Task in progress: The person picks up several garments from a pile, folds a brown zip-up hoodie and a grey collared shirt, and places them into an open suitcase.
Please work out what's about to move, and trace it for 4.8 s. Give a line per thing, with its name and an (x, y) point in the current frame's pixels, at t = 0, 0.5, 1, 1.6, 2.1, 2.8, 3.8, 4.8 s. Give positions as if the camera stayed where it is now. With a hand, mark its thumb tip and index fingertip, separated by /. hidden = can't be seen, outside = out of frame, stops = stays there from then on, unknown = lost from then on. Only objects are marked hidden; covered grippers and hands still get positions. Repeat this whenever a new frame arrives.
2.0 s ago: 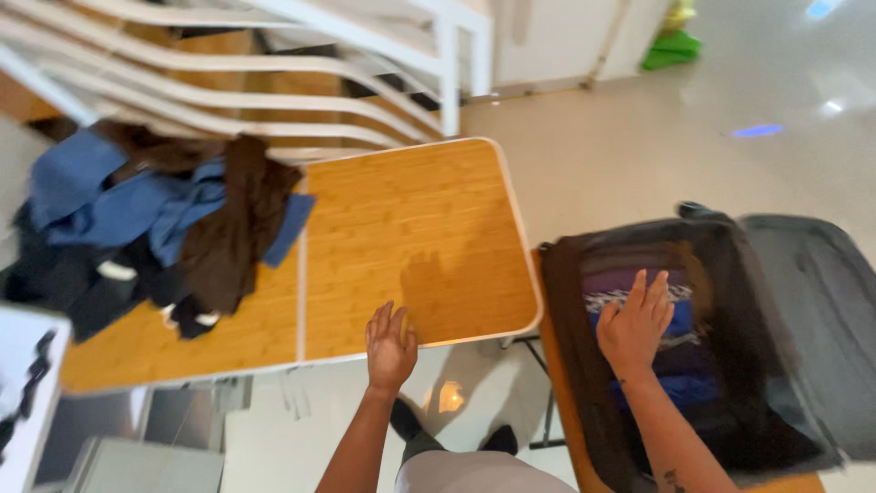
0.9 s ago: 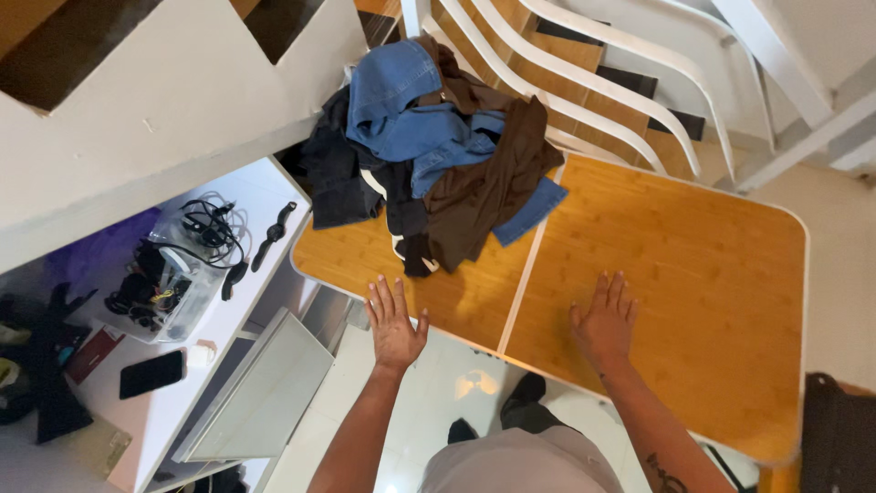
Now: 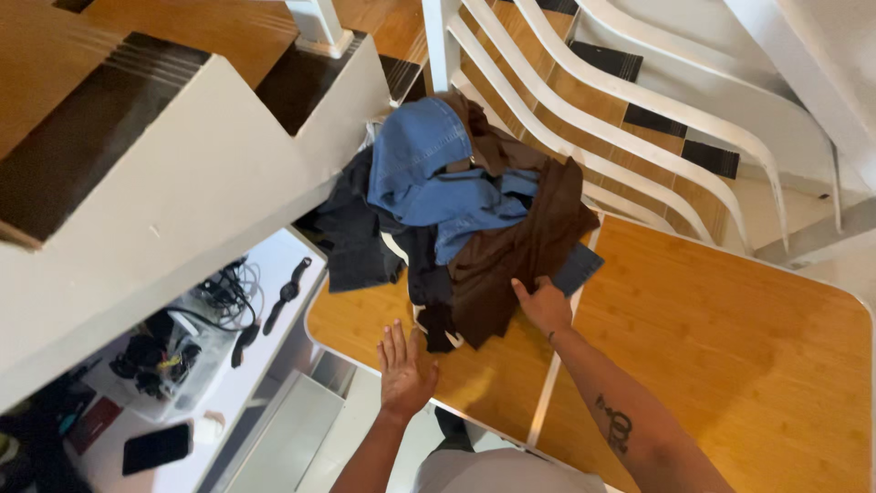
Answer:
dark brown trousers: (517, 253) (530, 271) (610, 344) (663, 388) (673, 380) (673, 380) (673, 380) (833, 368)
blue denim garment: (445, 185) (445, 185) (445, 185) (445, 185) (445, 185) (445, 185) (495, 242) (640, 340)
black garment with white stripe: (427, 281) (427, 281) (427, 281) (427, 281) (427, 281) (435, 270) (598, 376) (750, 421)
brown zip-up hoodie: (493, 140) (493, 140) (493, 140) (493, 140) (493, 140) (493, 140) (513, 159) (556, 236)
left hand: (436, 365)/(412, 327) (439, 347)/(431, 306) (494, 357)/(498, 315) (483, 355)/(480, 315) (460, 356)/(454, 320) (450, 324)/(446, 310) outside (454, 277)/(430, 247)
right hand: (515, 282)/(540, 281) (576, 298)/(568, 305) (739, 452)/(720, 456) outside (599, 408)/(641, 371) (621, 409)/(635, 378) (601, 317)/(580, 320) (846, 423)/(842, 409)

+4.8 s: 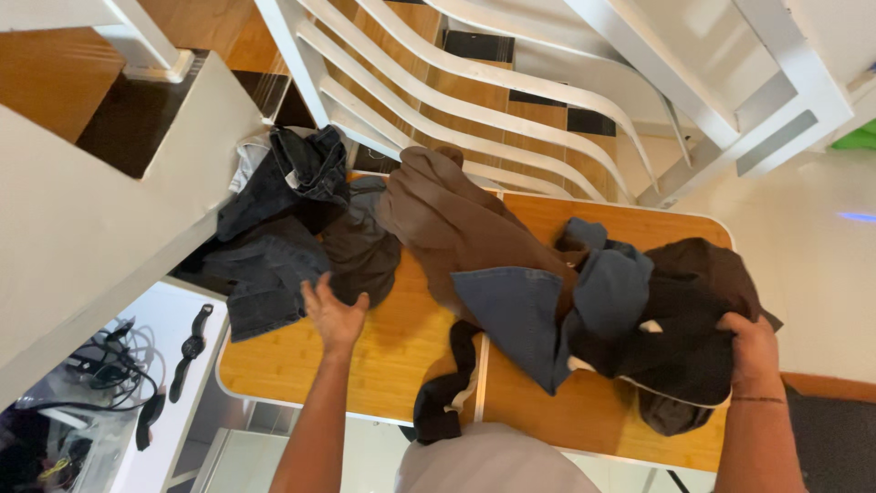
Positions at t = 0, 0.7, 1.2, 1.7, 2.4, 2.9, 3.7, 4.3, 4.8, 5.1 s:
dark brown trousers: (705, 274) (704, 322) (681, 307) (689, 326) (696, 335) (689, 329) (655, 312) (627, 332) (673, 349) (677, 351)
blue denim garment: (554, 301) (554, 311) (533, 306) (538, 314) (547, 313) (543, 310) (512, 307) (480, 306) (500, 309) (499, 305)
black garment with white stripe: (657, 342) (625, 340) (600, 331) (602, 338) (605, 343) (596, 344) (565, 330) (532, 322) (589, 332) (580, 338)
dark grey jeans: (281, 226) (272, 232) (267, 281) (273, 250) (261, 244) stops
grey collared shirt: (363, 244) (359, 264) (363, 266) (375, 274) (380, 267) (353, 269) (247, 322) (292, 297) (333, 313) (332, 309)
left hand: (368, 296)/(333, 273) (336, 313)/(330, 300) (445, 371)/(445, 368) (289, 307)/(286, 293) (403, 339)/(374, 295) (312, 293)/(307, 280) (133, 352)/(120, 325) (351, 335)/(330, 305) (458, 382)/(414, 332) (406, 351)/(395, 339)
right hand: (723, 319)/(719, 308) (652, 291)/(656, 279) (623, 276)/(632, 268) (629, 287)/(635, 278) (635, 292)/(645, 283) (609, 292)/(639, 279) (579, 279)/(596, 266) (546, 263)/(560, 248) (627, 290)/(636, 274) (619, 300)/(637, 290)

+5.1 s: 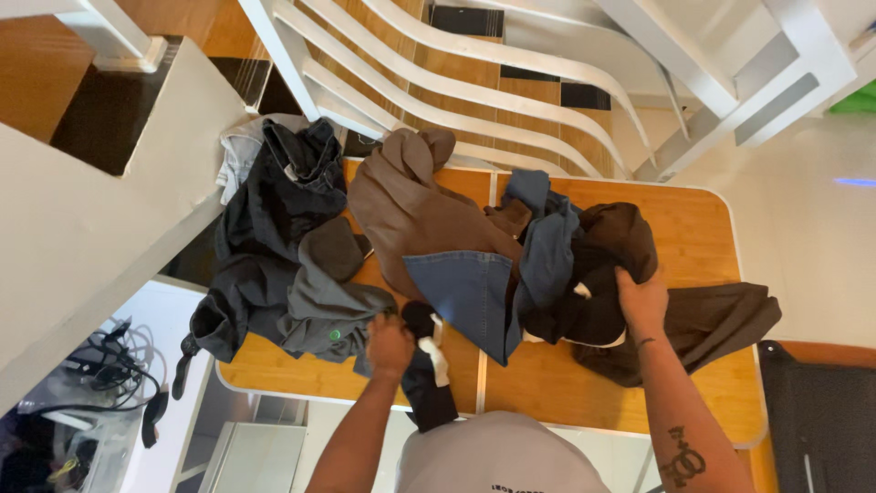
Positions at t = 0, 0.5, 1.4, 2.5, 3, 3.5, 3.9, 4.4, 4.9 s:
dark brown trousers: (677, 315) (672, 319) (683, 322) (510, 246) (477, 255) (477, 255) (477, 255) (535, 244) (368, 183)
blue denim garment: (500, 281) (512, 282) (518, 287) (384, 205) (374, 228) stops
black garment with white stripe: (582, 308) (577, 310) (580, 338) (436, 290) (532, 287) stops
brown zip-up hoodie: (418, 208) (418, 208) (441, 223) (171, 344) (279, 211) (622, 204) (818, 270) (686, 328) (655, 296)
grey collared shirt: (331, 294) (273, 322) stops
left hand: (408, 332)/(397, 321) (430, 271)/(424, 241) (416, 235)/(401, 212) (73, 405)/(24, 386) (318, 270)/(286, 230) (520, 291)/(521, 271) (494, 312)/(513, 265) (459, 264)/(461, 250) (243, 207)/(201, 203)
right hand: (619, 268)/(636, 258) (614, 289)/(648, 280) (607, 322)/(622, 306) (415, 223)/(436, 212) (375, 313)/(371, 237) (685, 216)/(669, 188) (875, 298)/(839, 267) (767, 327)/(740, 306) (704, 305)/(685, 275)

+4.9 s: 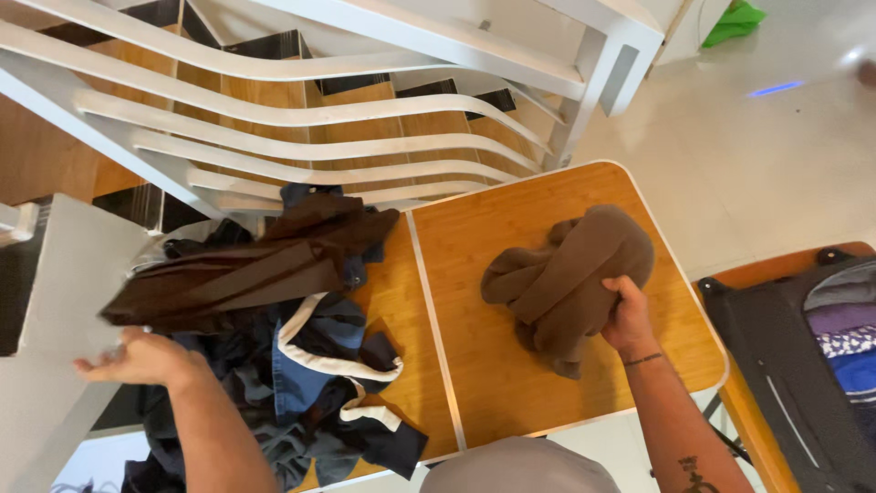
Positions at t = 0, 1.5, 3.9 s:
dark brown trousers: (260, 267) (231, 274) (231, 274)
brown zip-up hoodie: (572, 281) (434, 266) (614, 250)
left hand: (140, 334)/(93, 345) (352, 237)/(268, 163) (544, 431)/(530, 292)
right hand: (609, 279)/(588, 253) (538, 223)/(537, 204) outside

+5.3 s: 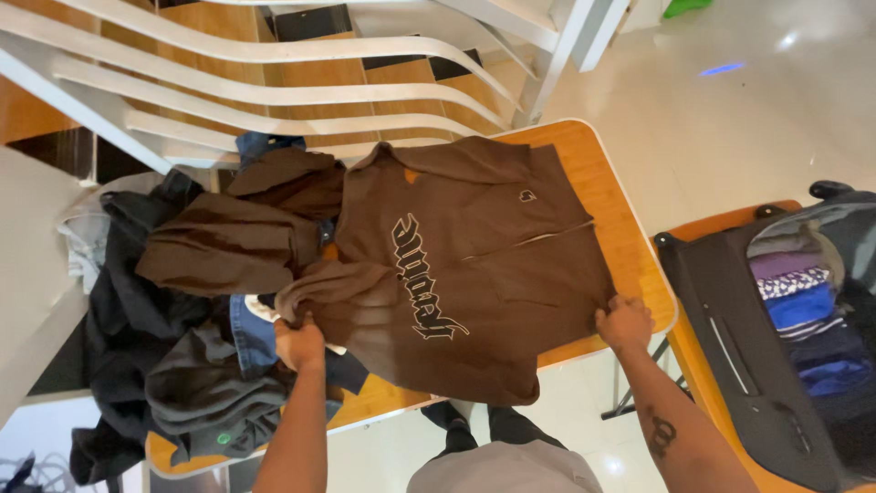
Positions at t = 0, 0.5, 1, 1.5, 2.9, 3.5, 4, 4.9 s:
brown zip-up hoodie: (465, 267) (466, 272) (454, 278) (462, 284) (469, 285) (476, 288) (431, 273) (402, 245)
left hand: (309, 313)/(288, 319) (378, 354)/(373, 321) (351, 303)/(336, 283) (208, 335)/(173, 335) (491, 432)/(471, 415) (402, 478)/(389, 464) (284, 447)/(256, 447) (227, 407)/(214, 411)
right hand: (599, 311)/(612, 303) (581, 331)/(600, 310) (579, 322)/(608, 287) (593, 325)/(621, 305) (599, 299)/(606, 275) (621, 293)/(628, 282) (592, 246)/(596, 235) (563, 233)/(561, 227)

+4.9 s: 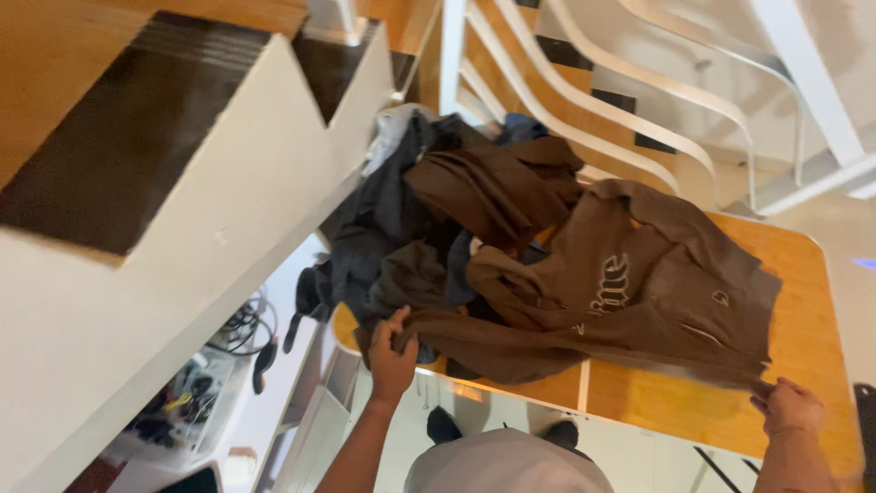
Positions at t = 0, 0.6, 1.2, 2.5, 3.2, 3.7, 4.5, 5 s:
brown zip-up hoodie: (630, 294) (664, 360) (710, 379) (645, 339) (662, 349) (651, 346) (642, 348) (641, 349)
left hand: (415, 337)/(406, 334) (489, 472)/(500, 464) (582, 412)/(576, 406) (528, 379)/(512, 379) (541, 391)/(532, 379) (568, 419)/(558, 400) (525, 382)/(527, 388) (520, 361)/(527, 386)
right hand: (780, 374)/(775, 366) outside/(821, 485) outside/(836, 489) (820, 452)/(817, 452) (757, 396)/(775, 388) (529, 276)/(530, 293) (759, 364)/(753, 349) (821, 403)/(816, 386)

